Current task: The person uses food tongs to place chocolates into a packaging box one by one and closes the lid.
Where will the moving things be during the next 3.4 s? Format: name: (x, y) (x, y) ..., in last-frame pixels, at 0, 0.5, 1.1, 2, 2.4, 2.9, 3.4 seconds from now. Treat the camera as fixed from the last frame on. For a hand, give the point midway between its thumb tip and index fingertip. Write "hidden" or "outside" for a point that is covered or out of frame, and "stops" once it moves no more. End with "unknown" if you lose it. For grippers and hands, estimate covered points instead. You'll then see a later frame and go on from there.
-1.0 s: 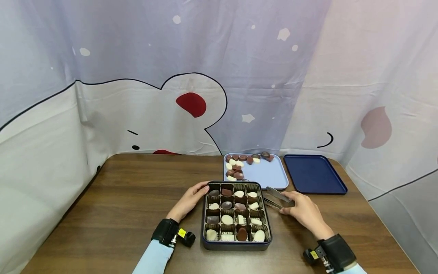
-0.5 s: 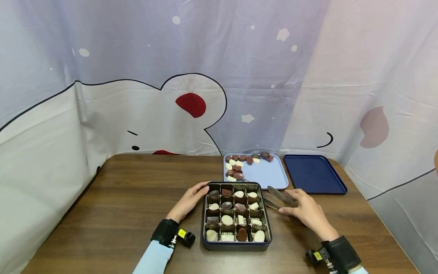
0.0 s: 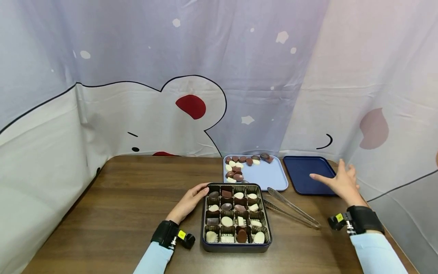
dark blue square box lid: (314, 176) (313, 175) (318, 180) (255, 178) (245, 195) (236, 197) (237, 208)
left hand: (210, 187) (211, 188) (211, 187) (223, 182) (215, 179) (205, 180) (210, 191)
right hand: (330, 167) (345, 188) (355, 195) (305, 158) (278, 162) (269, 180) (265, 194)

